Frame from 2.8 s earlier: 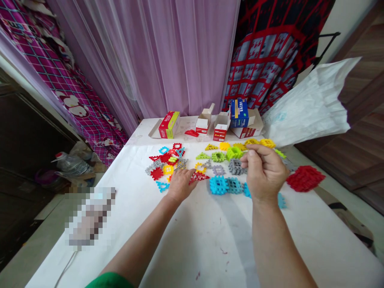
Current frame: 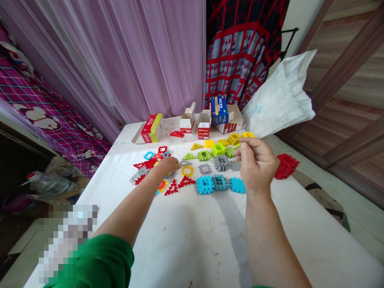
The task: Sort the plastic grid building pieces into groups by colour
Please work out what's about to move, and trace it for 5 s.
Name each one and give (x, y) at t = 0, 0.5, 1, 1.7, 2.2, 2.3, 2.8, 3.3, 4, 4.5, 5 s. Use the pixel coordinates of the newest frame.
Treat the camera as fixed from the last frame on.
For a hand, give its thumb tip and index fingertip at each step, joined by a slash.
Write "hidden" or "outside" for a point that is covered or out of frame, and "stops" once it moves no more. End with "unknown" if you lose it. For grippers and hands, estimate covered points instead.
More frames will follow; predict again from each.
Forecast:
yellow square frame piece: (187, 170) (188, 171) (188, 166) (179, 161) (185, 172) (183, 172) (183, 174) (186, 174) (231, 135) (248, 131) (248, 135)
left hand: (179, 164)/(177, 167) (182, 175)/(185, 173) (182, 166)/(183, 166) (176, 161)/(174, 165) (180, 171)/(176, 175) (179, 172)/(176, 175) (179, 176)/(176, 179) (164, 178)/(166, 177) stops
right hand: (242, 144)/(239, 141) (244, 143)/(239, 140) (250, 141)/(245, 139) (242, 143)/(238, 140) (190, 177)/(186, 164) (187, 179)/(185, 164) (187, 183)/(183, 168) (188, 181)/(185, 166) (227, 144)/(229, 130) (252, 134)/(246, 126) (251, 134)/(248, 131)

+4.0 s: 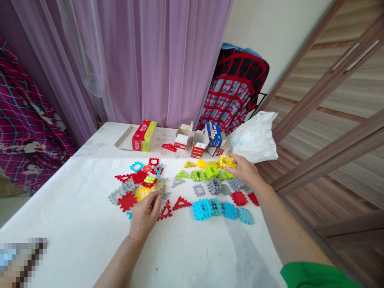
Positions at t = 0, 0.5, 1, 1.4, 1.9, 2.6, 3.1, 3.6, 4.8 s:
yellow square frame piece: (227, 162) (235, 159) (233, 162) stops
grey triangle piece: hidden hidden hidden hidden hidden (162, 192) (162, 192) hidden (185, 188)
left hand: (159, 198)/(161, 197) (160, 199)/(159, 197) (162, 200)/(159, 199) (162, 201)/(159, 200) (161, 200)/(158, 198) (134, 207)/(134, 201) (164, 203)/(160, 195) (160, 206)/(158, 203) (182, 189)/(185, 184)
right hand: (224, 169)/(226, 157) (239, 163)/(234, 154) (237, 162)/(233, 159) (236, 164)/(233, 159) (239, 165)/(235, 157) (220, 179)/(216, 171) (231, 183)/(224, 178) (233, 183)/(225, 178) (235, 178)/(228, 175)

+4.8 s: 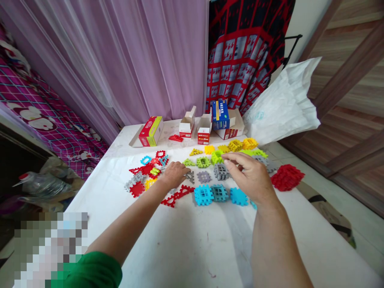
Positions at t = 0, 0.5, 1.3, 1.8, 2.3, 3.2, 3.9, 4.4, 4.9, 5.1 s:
grey triangle piece: (190, 176) (181, 169) (185, 174) (186, 176) (188, 179) (192, 177) stops
left hand: (186, 177)/(189, 172) (179, 174)/(176, 168) (179, 168)/(179, 168) (180, 171)/(181, 171) (184, 174)/(189, 178) (182, 163)/(182, 166) (192, 175)/(189, 171) (184, 178)/(185, 176) stops

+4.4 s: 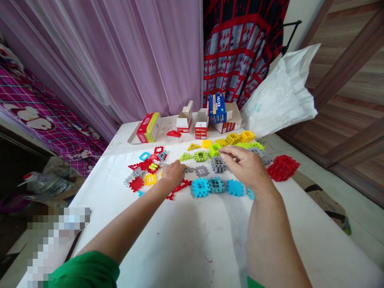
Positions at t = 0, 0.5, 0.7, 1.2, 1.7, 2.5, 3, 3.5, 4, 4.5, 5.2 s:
grey triangle piece: hidden hidden hidden (167, 170) (167, 170) (167, 170) (167, 170) (167, 170) (168, 171) (166, 171) (163, 179)
left hand: (182, 172)/(184, 171) (183, 173)/(183, 172) (184, 174)/(183, 172) (160, 177)/(160, 180) (125, 182)/(129, 178) stops
right hand: (223, 155)/(216, 153) (222, 155)/(216, 154) (222, 156)/(215, 154) (219, 157)/(213, 155) (170, 185)/(169, 187) (171, 188)/(171, 182) (171, 189)/(172, 181) (163, 190)/(166, 183) (166, 174)/(173, 171) (166, 175)/(169, 176) (170, 182)/(160, 181)

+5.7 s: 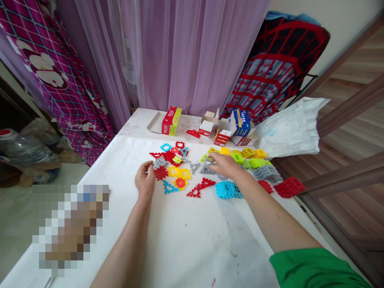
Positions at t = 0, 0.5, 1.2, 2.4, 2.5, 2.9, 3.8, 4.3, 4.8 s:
grey triangle piece: (208, 160) (207, 167) (205, 169) hidden hidden hidden (208, 169) stops
grey triangle piece: (194, 167) (194, 167) (194, 167) (187, 166) (186, 168) (185, 169) (208, 166) stops
right hand: (210, 168)/(206, 160) (211, 172)/(207, 165) (210, 174)/(203, 167) (194, 168)/(193, 171) (193, 169)/(192, 171) (189, 175)/(182, 167) (212, 172)/(205, 163) (205, 166)/(200, 160) (189, 164)/(185, 159)

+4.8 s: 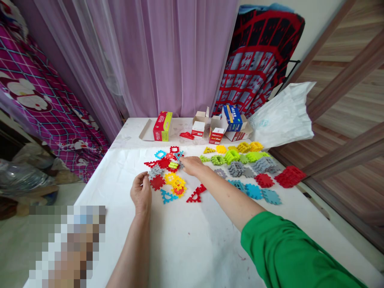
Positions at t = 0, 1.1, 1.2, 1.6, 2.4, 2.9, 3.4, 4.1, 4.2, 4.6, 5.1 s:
grey triangle piece: (181, 166) (208, 167) (207, 167) (205, 170) hidden hidden hidden hidden hidden hidden hidden
grey square grid piece: (156, 171) (156, 171) (156, 171) (156, 171) (169, 175) (188, 170) (194, 184) (210, 194) (212, 191) (238, 163) (236, 166)
left hand: (146, 176)/(147, 173) (146, 176)/(146, 173) (144, 177)/(145, 173) (136, 179)/(134, 173) (158, 178)/(159, 173) (159, 177)/(159, 174) (188, 190)/(188, 192) (211, 194)/(205, 204) (209, 193)/(205, 200) (176, 187)/(176, 185) (178, 187)/(178, 186)
right hand: (186, 168)/(181, 163) (212, 171)/(208, 165) (210, 169)/(207, 165) (169, 173)/(160, 170) (174, 173)/(173, 172) (191, 164)/(187, 166) (200, 177)/(198, 177) (212, 203)/(205, 185) (218, 197)/(212, 179) (241, 169)/(235, 156) (239, 174)/(231, 159)

